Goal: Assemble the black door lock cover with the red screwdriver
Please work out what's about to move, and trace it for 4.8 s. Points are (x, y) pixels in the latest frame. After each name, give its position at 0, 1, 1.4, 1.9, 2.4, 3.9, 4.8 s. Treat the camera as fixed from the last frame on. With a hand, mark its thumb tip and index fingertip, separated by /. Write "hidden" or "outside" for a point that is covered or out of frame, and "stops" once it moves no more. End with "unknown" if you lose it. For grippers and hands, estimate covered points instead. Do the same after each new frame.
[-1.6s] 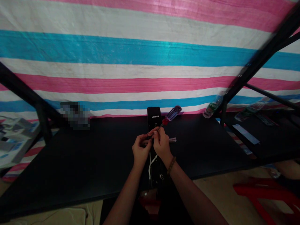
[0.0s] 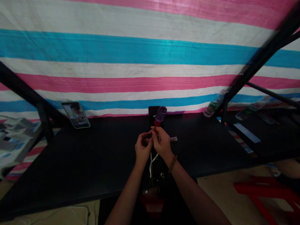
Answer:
red screwdriver with purple handle: (157, 124) (156, 129) (157, 129) (157, 130) (154, 128) (171, 125) (171, 120)
right hand: (153, 133)/(150, 130) (151, 134)/(147, 134) (150, 134)/(147, 133) (150, 134)/(148, 135) (152, 134)/(147, 133) (159, 130)/(156, 131) (160, 129)/(158, 128)

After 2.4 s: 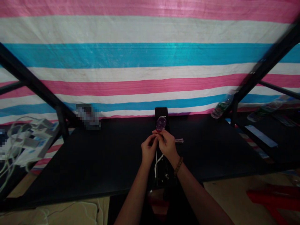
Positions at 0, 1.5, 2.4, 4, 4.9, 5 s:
red screwdriver with purple handle: (160, 129) (176, 126) (177, 121) hidden (155, 125) (155, 123)
right hand: (157, 135)/(153, 134) (165, 131)/(162, 132) (165, 130)/(164, 129) unknown

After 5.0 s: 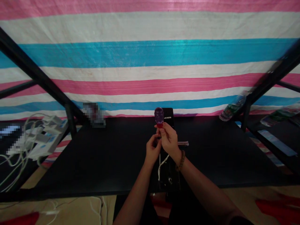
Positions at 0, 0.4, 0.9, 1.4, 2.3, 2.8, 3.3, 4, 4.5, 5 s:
red screwdriver with purple handle: (160, 125) (166, 123) (167, 124) (167, 119) (169, 123) (172, 122) (174, 121) (178, 120) (203, 114) (189, 122)
left hand: (163, 140)/(161, 136) (162, 139)/(161, 136) (162, 139)/(162, 136) (163, 138)/(161, 135) (163, 139)/(161, 135) (163, 139)/(162, 136) (162, 139)/(162, 136) (162, 139)/(161, 136) (149, 136)/(149, 136) (144, 143)/(144, 142)
right hand: (160, 129)/(156, 130) (164, 129)/(160, 130) (164, 129)/(161, 128) (165, 128)/(164, 125) (167, 130)/(161, 131) (168, 130)/(162, 128) (169, 129)/(165, 127) (171, 128)/(167, 126) (195, 119)/(191, 119) (189, 120)/(187, 121)

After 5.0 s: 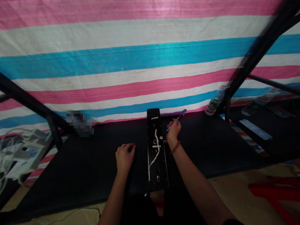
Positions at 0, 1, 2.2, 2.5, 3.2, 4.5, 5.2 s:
red screwdriver with purple handle: (176, 120) (183, 104) (157, 91) (158, 90) (158, 91) (154, 94) (157, 92)
left hand: (134, 146)/(135, 145) (157, 156)/(149, 145) (152, 157)/(150, 148) stops
right hand: (176, 118)/(174, 120) (174, 106)/(172, 108) (154, 99)/(154, 100) (156, 98)/(153, 95) (155, 97)/(153, 98) (152, 97)/(152, 98) (155, 96)/(153, 97)

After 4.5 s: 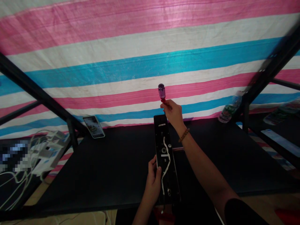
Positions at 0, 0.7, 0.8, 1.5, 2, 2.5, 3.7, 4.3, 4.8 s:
red screwdriver with purple handle: (164, 101) (166, 98) (167, 97) (165, 99) (168, 97) (167, 98) (165, 99) (168, 98) (169, 97)
right hand: (162, 104)/(161, 105) (164, 102)/(162, 104) (165, 102)/(162, 103) (163, 103)/(164, 103) (165, 103)/(164, 103) (164, 102)/(163, 102) (163, 104)/(163, 103) (165, 103)/(165, 101) (167, 101)/(164, 102)

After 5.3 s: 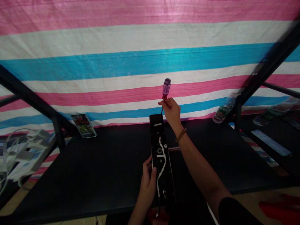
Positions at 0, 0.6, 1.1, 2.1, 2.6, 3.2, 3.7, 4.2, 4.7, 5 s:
red screwdriver with purple handle: (165, 97) (165, 95) (164, 97) (167, 96) (168, 96) (167, 96) (167, 96) (167, 96) (170, 94) (162, 97)
left hand: (155, 166)/(152, 157) (154, 166)/(152, 157) (155, 166)/(152, 157) (155, 165)/(152, 157) (155, 165)/(152, 157) (156, 165)/(152, 157) (156, 166)/(152, 157) (158, 166)/(153, 157) (157, 166)/(152, 157) (146, 161)/(144, 154)
right hand: (161, 102)/(162, 104) (164, 101)/(162, 102) (161, 102)/(159, 102) (165, 101)/(161, 100) (165, 101)/(162, 99) (165, 102)/(161, 100) (164, 102)/(161, 101) (165, 101)/(161, 100) (165, 98)/(163, 97) (156, 104)/(154, 104)

